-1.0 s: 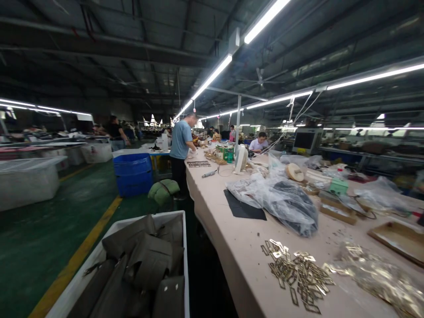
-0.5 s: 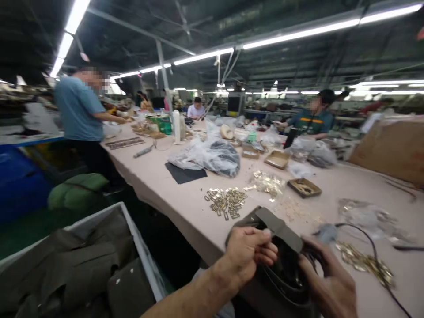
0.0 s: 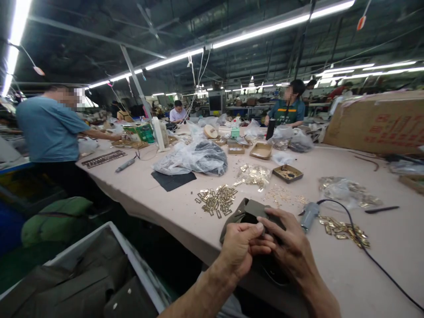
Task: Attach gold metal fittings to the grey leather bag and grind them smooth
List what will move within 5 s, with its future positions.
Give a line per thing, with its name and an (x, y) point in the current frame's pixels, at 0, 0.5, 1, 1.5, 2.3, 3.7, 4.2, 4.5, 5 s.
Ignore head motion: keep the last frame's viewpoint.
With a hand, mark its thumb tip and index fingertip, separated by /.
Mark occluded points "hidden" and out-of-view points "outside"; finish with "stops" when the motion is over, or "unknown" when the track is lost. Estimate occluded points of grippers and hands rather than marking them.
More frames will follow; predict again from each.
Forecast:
grey leather bag: (257, 237) (260, 235) (267, 231) (267, 236) (266, 237) (268, 237) (260, 233) stops
gold metal clasp plate: hidden hidden hidden hidden hidden (327, 234) (269, 228) (269, 231) (267, 236)
left hand: (264, 226)/(267, 231) (273, 240)/(271, 248) (277, 229)/(270, 236) (278, 235)/(271, 242) (278, 235)/(270, 243) (276, 235)/(273, 239) (275, 234)/(273, 235) (272, 236)/(275, 234) (269, 240)/(276, 237)
right hand: (268, 231)/(259, 220) (275, 225)/(264, 217) (277, 229)/(268, 224) (339, 233)/(346, 234) unknown

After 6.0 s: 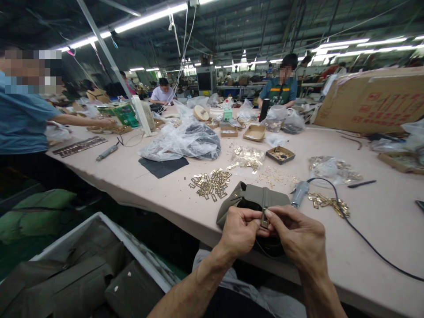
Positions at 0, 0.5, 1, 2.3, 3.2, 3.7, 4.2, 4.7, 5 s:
grey leather bag: (256, 216) (256, 214) (257, 219) (262, 221) (262, 221) (261, 221) (259, 219) (260, 222) (260, 224)
gold metal clasp plate: (265, 220) (263, 209) hidden hidden hidden (277, 207) (277, 205) (277, 202) (276, 201)
left hand: (272, 220)/(276, 220) (268, 214)/(259, 206) (276, 216)/(277, 212) (281, 207)/(278, 210) (279, 204)/(277, 210) (276, 204)/(276, 209) (288, 205)/(284, 202) (288, 204)/(277, 200) (285, 204)/(273, 197)
right hand: (268, 213)/(268, 211) (272, 223)/(265, 217) (283, 219)/(274, 212) (284, 209)/(281, 210) (280, 205)/(277, 207) (282, 204)/(278, 204) (289, 201)/(286, 205) (284, 196)/(282, 201) (281, 194)/(280, 198)

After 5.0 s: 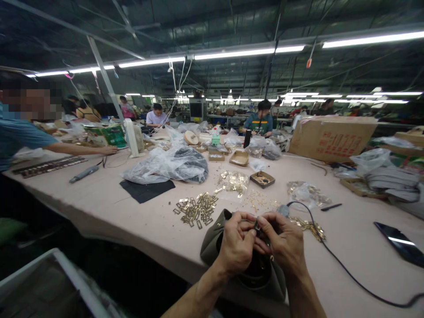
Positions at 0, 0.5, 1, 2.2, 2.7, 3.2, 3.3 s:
right hand: (259, 220)/(260, 224) (258, 221)/(259, 225) (259, 230)/(260, 222) (260, 231)/(261, 224) (257, 228)/(260, 222) (261, 221)/(259, 222) (261, 220)/(259, 222)

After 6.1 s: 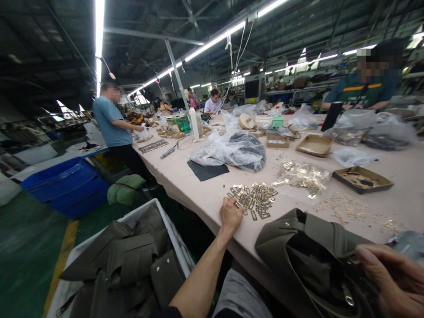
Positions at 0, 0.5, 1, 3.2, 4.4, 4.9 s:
grey leather bag: (319, 274) (316, 274) (320, 267) (332, 265) (335, 282) (332, 277)
left hand: (243, 208)/(238, 202) (258, 218)/(253, 213) (256, 215)/(254, 210) unknown

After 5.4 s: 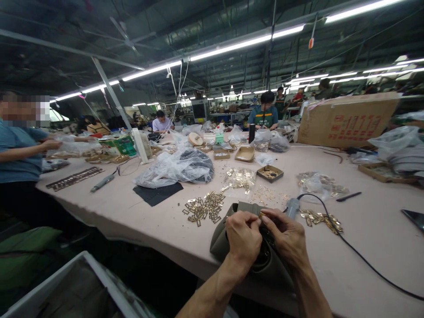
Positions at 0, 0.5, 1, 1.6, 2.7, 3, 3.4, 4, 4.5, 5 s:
left hand: (257, 220)/(261, 222) (259, 225)/(263, 218) (259, 220)/(265, 223) (261, 221)/(264, 211) (261, 218)/(263, 212) (260, 218)/(264, 212) (259, 214)/(264, 214) (260, 216)/(264, 214) (262, 216)/(263, 212) (264, 216)/(262, 211)
right hand: (263, 218)/(262, 213) (266, 217)/(264, 212) (265, 218)/(264, 212) (266, 211)/(267, 206) stops

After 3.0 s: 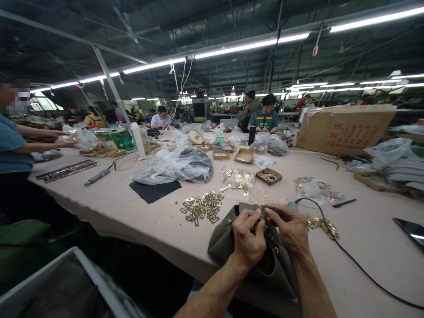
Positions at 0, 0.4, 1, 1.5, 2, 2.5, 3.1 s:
left hand: (263, 220)/(267, 214) (263, 217)/(267, 216) (263, 218)/(267, 217) (265, 218)/(266, 215) (267, 219)/(265, 213) (265, 213)/(264, 212) (266, 210)/(264, 211)

